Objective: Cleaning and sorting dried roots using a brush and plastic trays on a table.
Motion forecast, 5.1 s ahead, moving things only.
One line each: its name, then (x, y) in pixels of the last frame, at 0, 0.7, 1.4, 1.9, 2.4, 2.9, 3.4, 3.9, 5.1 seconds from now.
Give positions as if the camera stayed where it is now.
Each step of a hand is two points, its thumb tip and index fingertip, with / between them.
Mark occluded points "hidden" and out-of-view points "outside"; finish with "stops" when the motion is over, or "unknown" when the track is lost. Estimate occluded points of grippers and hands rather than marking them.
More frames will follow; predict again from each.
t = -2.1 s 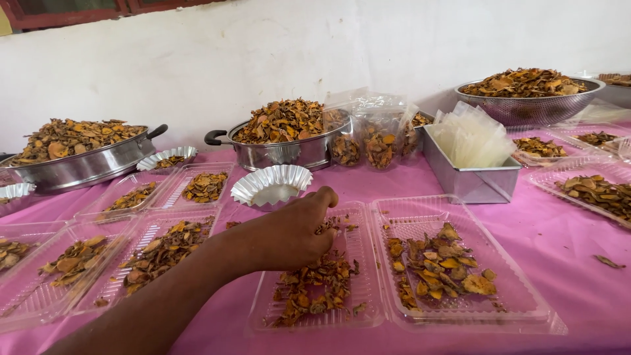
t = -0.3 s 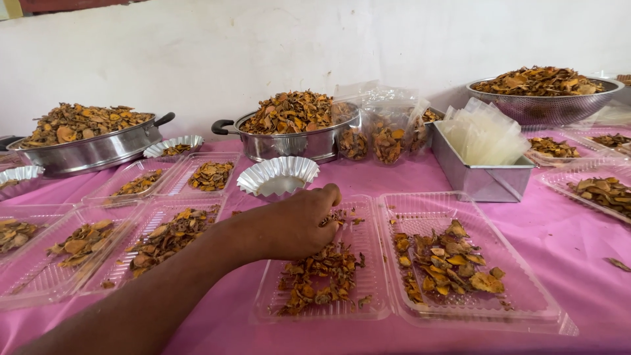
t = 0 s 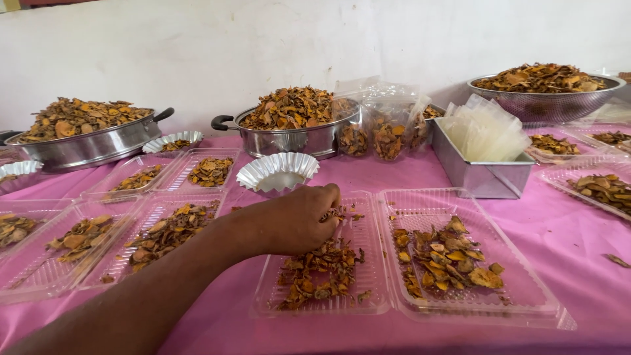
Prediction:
yellow-handled paintbrush: hidden (533, 103) (438, 105) (434, 139) (440, 139) (438, 142) (423, 152) (415, 164) (403, 182)
left hand: (338, 219)/(333, 210) (359, 183)/(347, 190) (361, 204)/(345, 207) (380, 230)/(354, 235) (364, 219)/(355, 227) (332, 235)/(330, 212) (340, 224)/(320, 223) (318, 232)/(311, 226) (315, 243)/(298, 240)

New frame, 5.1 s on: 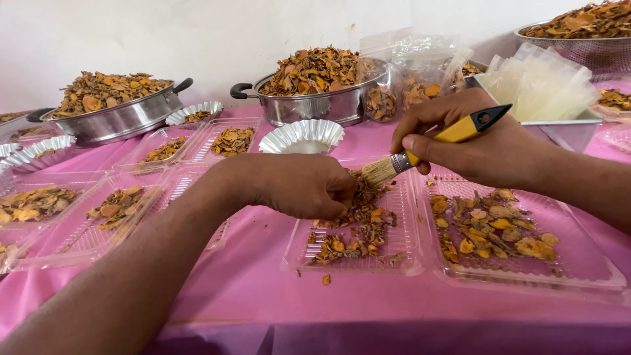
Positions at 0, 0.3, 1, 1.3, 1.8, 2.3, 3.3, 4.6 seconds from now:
yellow-handled paintbrush: (437, 143) (436, 144) (417, 149) (414, 147) (416, 145) (418, 144) (421, 143) (415, 134)
small dried root slice: hidden hidden (366, 143) (375, 144) (374, 156) (382, 166) (384, 164) (372, 144)
left hand: (339, 211)/(321, 207) (347, 215)/(326, 210) (366, 148)/(349, 152) (373, 155)/(350, 155) (374, 166)/(348, 165) (380, 172)/(369, 178) (377, 157)/(367, 168) (368, 136)/(356, 141)
right hand: (403, 144)/(396, 157) (405, 143)/(396, 157) (384, 164)/(373, 168) (380, 170)/(392, 172) (380, 170)/(379, 171) (382, 163)/(386, 173) (383, 158)/(385, 171) (382, 158)/(377, 146)

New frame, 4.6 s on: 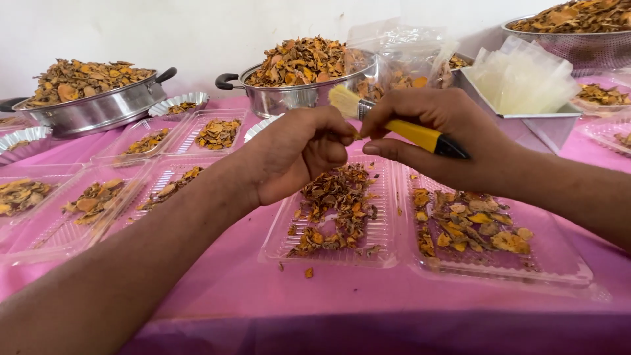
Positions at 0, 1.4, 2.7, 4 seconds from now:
yellow-handled paintbrush: (399, 125) (456, 102) (461, 83) (408, 131)
small dried root slice: (358, 136) (342, 116) (475, 172) (475, 172)
left hand: (353, 127)/(342, 133) (344, 123)/(329, 131) (370, 206)/(357, 188) (354, 134)/(343, 164)
right hand: (366, 150)/(362, 138) (414, 120)/(405, 116) (432, 104)/(432, 113) (384, 138)/(371, 120)

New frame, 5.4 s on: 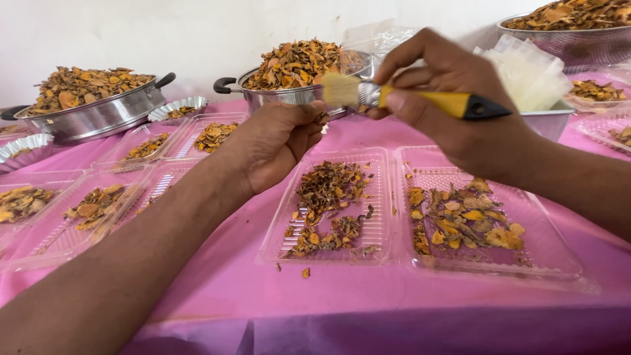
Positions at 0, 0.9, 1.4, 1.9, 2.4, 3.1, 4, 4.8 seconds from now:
yellow-handled paintbrush: (416, 100) (431, 99) (464, 63) (427, 105) (434, 109) (443, 83) (440, 78) (468, 62)
left hand: (321, 108)/(322, 106) (324, 106)/(322, 110) (391, 126)/(379, 137) (330, 190)/(315, 186) (342, 157)/(329, 172) (343, 124)/(328, 142) (342, 113)/(336, 129) (449, 132)/(418, 151)
right hand: (385, 101)/(381, 85) (393, 111)/(389, 111) (433, 65)/(424, 67) (402, 109)/(395, 111) (396, 114)/(393, 111) (420, 84)/(403, 76) (421, 81)/(403, 77) (438, 66)/(433, 69)

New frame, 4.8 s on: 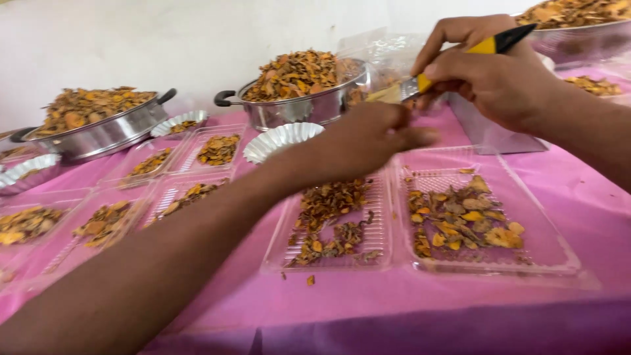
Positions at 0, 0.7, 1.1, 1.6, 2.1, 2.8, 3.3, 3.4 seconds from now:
yellow-handled paintbrush: (451, 67) (434, 93) (426, 90) (441, 67) (424, 103) (433, 86) (423, 83) (413, 112)
small dried root piece: hidden (331, 159) (325, 118) (411, 143) hidden hidden hidden hidden
thin dried root piece: hidden hidden hidden hidden hidden (355, 154) (332, 118) (330, 119)
left hand: (436, 136)/(408, 155) (327, 154)/(329, 166) (320, 113)/(315, 123) (402, 132)/(413, 147) (341, 191)/(335, 181) (331, 148)/(345, 159) (323, 119)/(320, 117) (323, 122)/(326, 119)
right hand: (422, 72)/(418, 75) (407, 102)/(395, 102) (390, 95)/(383, 98) (418, 71)/(408, 79) (397, 108)/(396, 116) (401, 91)/(394, 90) (396, 82)/(391, 76) (384, 123)/(378, 126)

